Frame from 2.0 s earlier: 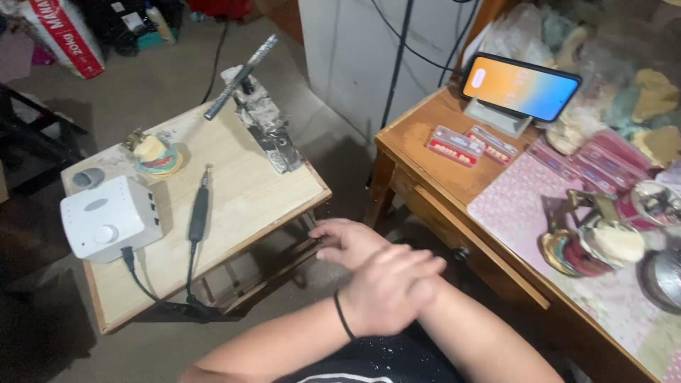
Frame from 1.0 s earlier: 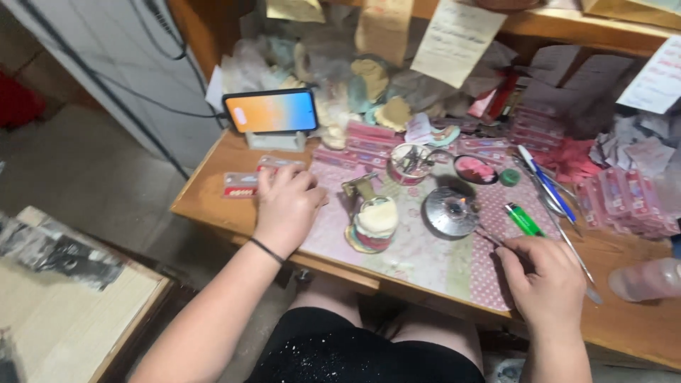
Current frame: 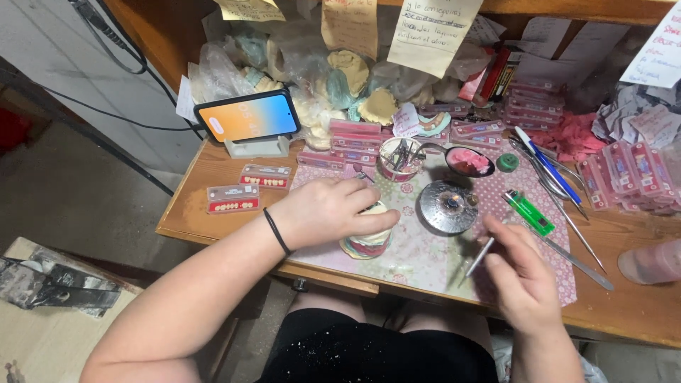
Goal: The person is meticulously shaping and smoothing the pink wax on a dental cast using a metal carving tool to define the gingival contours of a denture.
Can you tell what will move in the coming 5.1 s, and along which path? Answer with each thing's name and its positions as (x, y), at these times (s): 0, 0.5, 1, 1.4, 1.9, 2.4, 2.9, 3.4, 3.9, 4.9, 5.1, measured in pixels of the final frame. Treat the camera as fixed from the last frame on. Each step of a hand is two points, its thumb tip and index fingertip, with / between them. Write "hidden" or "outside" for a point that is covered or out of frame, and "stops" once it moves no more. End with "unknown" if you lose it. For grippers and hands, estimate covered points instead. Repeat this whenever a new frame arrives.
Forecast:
dental casts with pink wax dentures on hinged articulator: (367, 231) (355, 176) (376, 150) (402, 216) (408, 232) stops
metal wax carving tool: (479, 259) (506, 229) (505, 227) (508, 229) (537, 209) (526, 200) (468, 251) (455, 262) (528, 201) (457, 263) (449, 268)
left hand: (364, 203)/(388, 218) (360, 185)/(354, 139) (389, 149)/(377, 121) (416, 218)/(410, 197) (414, 236)/(413, 213) (413, 237)/(412, 215) (412, 238)/(410, 216) stops
right hand: (491, 260)/(490, 222) (487, 222)/(480, 206) (518, 221)/(492, 214) (520, 222)/(500, 219) (537, 196)/(519, 190) (533, 192)/(514, 183) (478, 255)/(460, 247) (458, 270)/(443, 258) (537, 190)/(519, 187) (459, 271)/(447, 255) (446, 279)/(434, 262)

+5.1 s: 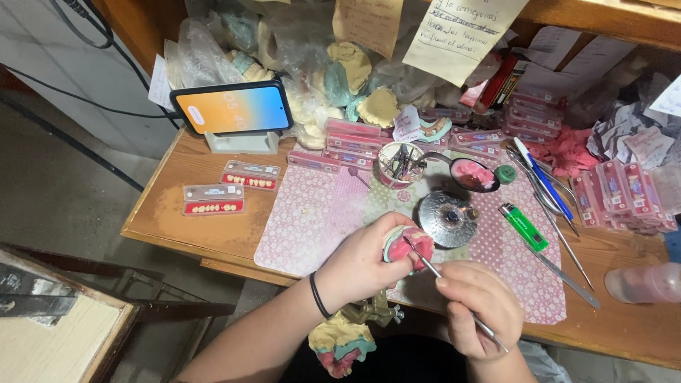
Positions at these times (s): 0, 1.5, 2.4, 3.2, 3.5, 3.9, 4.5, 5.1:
metal wax carving tool: (455, 293) (523, 246) (461, 294) (465, 299) (468, 303) (465, 300) (462, 301) (480, 297)
right hand: (455, 306)/(441, 285) (527, 238)/(510, 236) (462, 302)/(444, 279) (465, 311)/(442, 290) (468, 311)/(447, 289) (460, 305)/(441, 288) (459, 306)/(441, 287) (482, 302)/(461, 276)

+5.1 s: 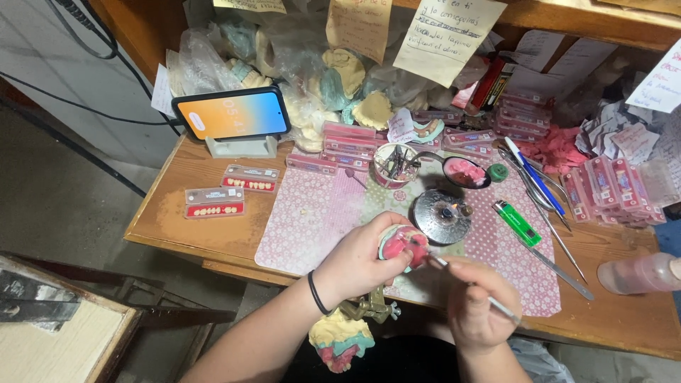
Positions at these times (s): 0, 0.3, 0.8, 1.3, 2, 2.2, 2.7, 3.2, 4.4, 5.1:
dental casts with pink wax dentures on hinged articulator: (401, 247) (402, 247) (403, 248) (399, 245) (257, 230) (241, 239) (170, 258) (181, 255) (362, 250) (366, 260)
metal wax carving tool: (470, 286) (536, 219) (532, 221) (509, 239) (493, 251) stops
left hand: (413, 254)/(413, 236) (409, 256)/(411, 233) (412, 257)/(412, 233) (411, 253)/(411, 231) (272, 232)/(273, 214) (255, 239)/(255, 219) (186, 260)/(191, 238) (193, 260)/(195, 226) (365, 257)/(373, 232) (375, 277)/(385, 247)
right hand: (474, 293)/(454, 269) (537, 210)/(518, 202) (530, 217)/(513, 207) (501, 266)/(506, 239) (483, 254)/(484, 256) (417, 262)/(417, 255) outside/(221, 324) (297, 225)/(289, 215) (404, 235)/(401, 223) (383, 259)/(380, 251)

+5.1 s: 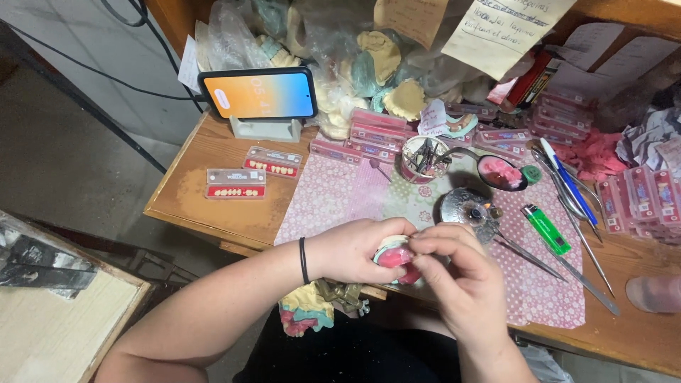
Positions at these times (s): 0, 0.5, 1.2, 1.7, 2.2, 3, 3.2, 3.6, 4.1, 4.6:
left hand: (403, 274)/(414, 245) (397, 277)/(410, 247) (396, 276)/(404, 251) (395, 275)/(400, 253) (397, 273)/(405, 252) (396, 272)/(401, 254) (393, 272)/(400, 254) stops
right hand: (416, 258)/(413, 249) (406, 265)/(401, 252) (402, 266)/(399, 255) (401, 267)/(400, 256) (399, 267)/(397, 252) (400, 263)/(400, 255) (401, 262)/(399, 254) (403, 262)/(397, 255) (402, 261)/(396, 251) (391, 265)/(386, 256)

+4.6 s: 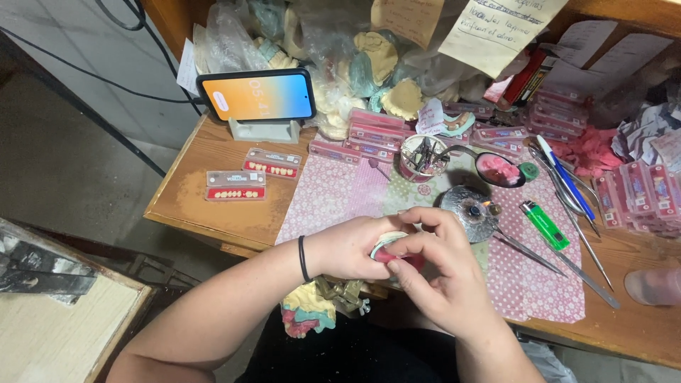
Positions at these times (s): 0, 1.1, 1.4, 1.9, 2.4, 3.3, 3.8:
dental casts with pink wax dentures on hinged articulator: (389, 251) (396, 255) (396, 254) (396, 254) (395, 253) (364, 244) (361, 238)
left hand: (401, 272)/(395, 253) (402, 267)/(416, 244) (400, 266)/(415, 243) (401, 266)/(415, 242) (402, 265)/(416, 241) (373, 258)/(386, 235) (370, 252)/(381, 228)
right hand: (392, 263)/(386, 255) (526, 169)/(526, 160) (517, 167)/(529, 166) (536, 174)/(513, 153) (518, 164)/(528, 166) outside outside

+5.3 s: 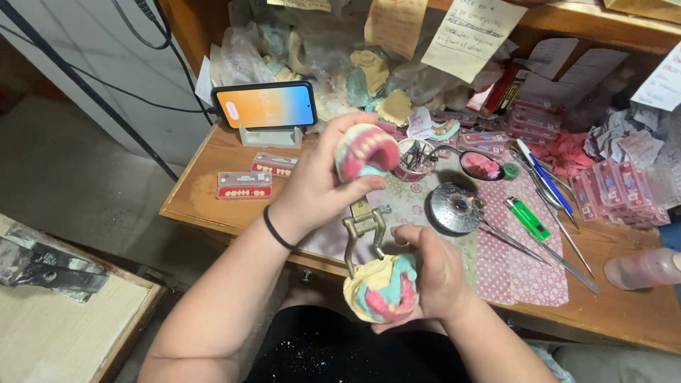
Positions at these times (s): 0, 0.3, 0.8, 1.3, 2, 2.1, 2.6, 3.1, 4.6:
dental casts with pink wax dentures on hinged articulator: (370, 223) (387, 237) (390, 246) (386, 250) (385, 241) (385, 241) (385, 243) (389, 244) (392, 245)
left hand: (387, 182)/(373, 123) (384, 200)/(404, 177) (384, 208)/(406, 199) (384, 213)/(405, 205) (390, 211)/(401, 198) (389, 211)/(399, 198) (391, 215)/(402, 200) (372, 214)/(397, 203) (380, 234)/(400, 205)
right hand: (377, 329)/(425, 230) (385, 304)/(429, 191) (397, 299)/(416, 195) (389, 303)/(409, 203) (377, 287)/(412, 194) (377, 288)/(414, 193) (379, 292)/(408, 197) (384, 292)/(408, 200) (384, 295)/(407, 202)

